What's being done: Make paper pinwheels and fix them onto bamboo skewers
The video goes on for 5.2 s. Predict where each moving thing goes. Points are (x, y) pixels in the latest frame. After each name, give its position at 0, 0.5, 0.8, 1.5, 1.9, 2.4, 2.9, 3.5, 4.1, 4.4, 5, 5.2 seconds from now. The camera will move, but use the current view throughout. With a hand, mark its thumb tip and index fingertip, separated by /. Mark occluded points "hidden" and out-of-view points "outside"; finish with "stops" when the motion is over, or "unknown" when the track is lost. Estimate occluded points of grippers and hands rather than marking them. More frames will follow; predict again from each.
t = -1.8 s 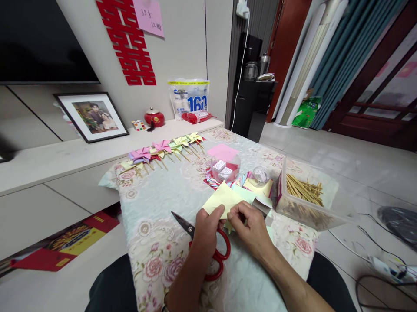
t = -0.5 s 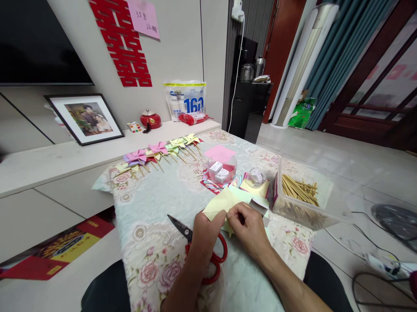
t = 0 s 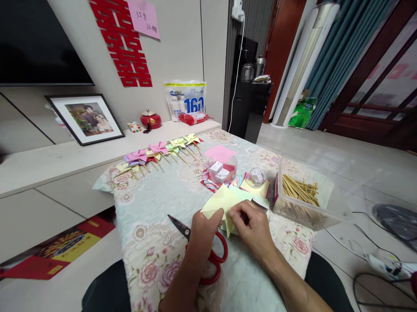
pale yellow paper pinwheel: (224, 207) (232, 221) (232, 223) (231, 222) (232, 217) (230, 217) (229, 216) (222, 209) stops
left hand: (224, 210)/(222, 218) (229, 222)/(230, 226) (233, 223)/(234, 221) (231, 224)/(234, 218) (231, 216)/(234, 208) (234, 217)/(234, 205) (231, 216)/(232, 206) (222, 208)/(222, 201) (228, 212)/(226, 206) stops
right hand: (232, 210)/(233, 219) (238, 212)/(237, 188) (234, 222)/(233, 190) (233, 224)/(233, 190) (235, 216)/(238, 186) (230, 215)/(236, 187) (233, 212)/(237, 187) (237, 214)/(229, 212) (231, 221)/(233, 229) (231, 215)/(233, 223) (232, 212)/(234, 221) (232, 212)/(234, 221)

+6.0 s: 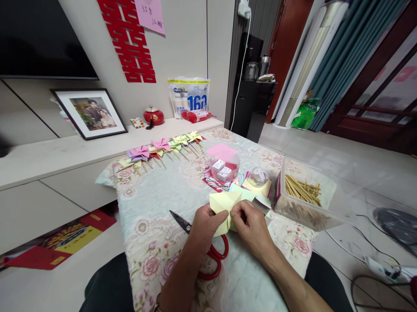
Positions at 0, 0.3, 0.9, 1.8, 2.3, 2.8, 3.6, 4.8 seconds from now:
pale yellow paper pinwheel: (226, 209) (226, 209) (235, 224) (236, 227) (238, 224) (238, 224) (238, 231) (236, 210)
left hand: (231, 212)/(230, 208) (230, 213)/(230, 210) (234, 231)/(238, 226) (234, 234)/(239, 221) (235, 227)/(233, 195) (233, 223)/(233, 201) (235, 230)/(230, 229) (237, 214)/(233, 209)
right hand: (234, 211)/(235, 219) (232, 212)/(234, 219) (242, 223)/(236, 194) (242, 230)/(230, 200) (242, 226)/(232, 196) (242, 227)/(232, 195) (244, 233)/(229, 199) (236, 208)/(242, 182)

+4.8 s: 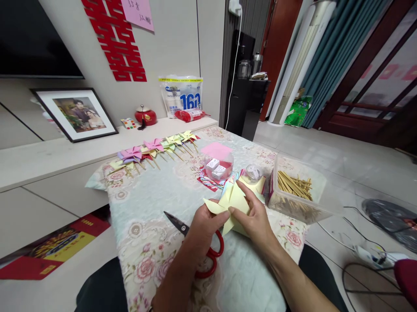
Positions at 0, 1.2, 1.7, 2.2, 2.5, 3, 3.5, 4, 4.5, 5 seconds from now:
pale yellow paper pinwheel: (229, 208) (224, 209) (219, 207) (219, 210) (220, 212) (222, 213) (223, 214) (223, 213) (223, 213) (227, 224)
left hand: (230, 211)/(227, 207) (225, 211)/(227, 206) (220, 207)/(220, 205) (220, 208)/(219, 206) (221, 210)/(220, 209) (224, 214)/(221, 213) (224, 214)/(222, 212) (224, 216)/(222, 213) (224, 216)/(223, 214) (225, 229)/(228, 226)
right hand: (230, 206)/(235, 180) (228, 207)/(231, 185) (235, 207)/(230, 191) (228, 219)/(224, 223) (228, 218)/(231, 225) (230, 215)/(231, 222) (231, 216)/(232, 223) (231, 216)/(232, 223) (231, 217)/(231, 223) (241, 207)/(239, 181)

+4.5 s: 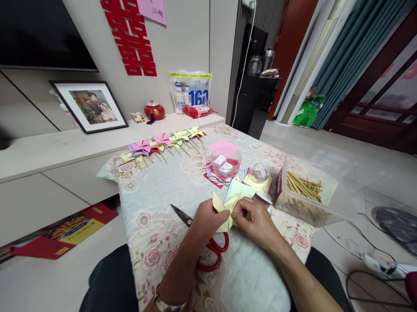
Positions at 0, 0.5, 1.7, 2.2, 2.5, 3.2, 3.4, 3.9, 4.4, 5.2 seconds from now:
pale yellow paper pinwheel: (229, 210) (234, 221) (235, 220) (235, 207) (233, 206) (229, 205) (227, 205) (228, 207) stops
left hand: (231, 212)/(229, 210) (232, 225)/(235, 222) (234, 215)/(235, 216) (235, 212)/(231, 206) (234, 208)/(234, 206) (226, 205)/(225, 204) (226, 205)/(226, 200) (226, 207)/(227, 205) (226, 208)/(226, 203) (230, 212)/(229, 211)
right hand: (237, 214)/(237, 220) (249, 204)/(248, 178) (239, 223)/(232, 188) (237, 205)/(245, 179) (235, 206)/(241, 181) (239, 203)/(238, 187) (240, 207)/(233, 202) (236, 214)/(233, 217) (235, 209)/(233, 213) (237, 212)/(235, 217)

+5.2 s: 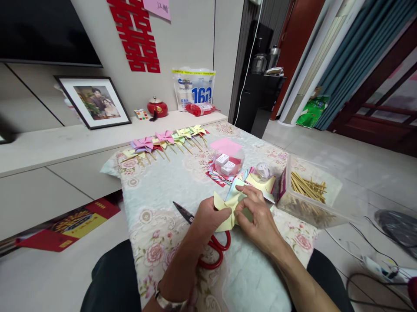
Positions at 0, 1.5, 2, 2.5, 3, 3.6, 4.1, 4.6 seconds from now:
left hand: (233, 211)/(231, 210) (235, 211)/(235, 210) (238, 213)/(237, 210) (232, 207)/(228, 209) (231, 203)/(225, 204) stops
right hand: (239, 211)/(238, 216) (238, 209)/(242, 181) (237, 211)/(243, 180) (251, 202)/(249, 185) (268, 207)/(265, 215) (260, 207)/(256, 208) stops

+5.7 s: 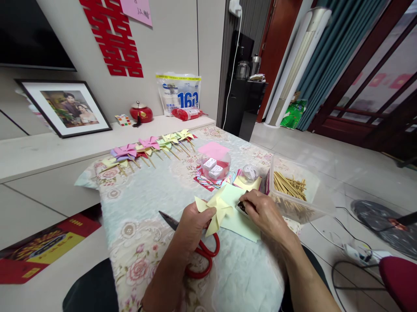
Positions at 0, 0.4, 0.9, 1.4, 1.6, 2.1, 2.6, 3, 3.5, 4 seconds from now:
small metal pin: hidden (237, 205) hidden hidden hidden hidden (221, 211) stops
left hand: (218, 208)/(213, 210) (217, 209)/(214, 211) (219, 210)/(217, 209) (219, 209)/(218, 209) (220, 210)/(218, 209) (223, 209)/(222, 209) (223, 209)/(222, 210) (223, 209)/(220, 211) stops
right hand: (247, 202)/(240, 203) (236, 206)/(239, 209) (222, 216)/(220, 220) (220, 215)/(217, 217) (220, 216)/(221, 220) (223, 211)/(223, 218) (223, 210)/(225, 215) stops

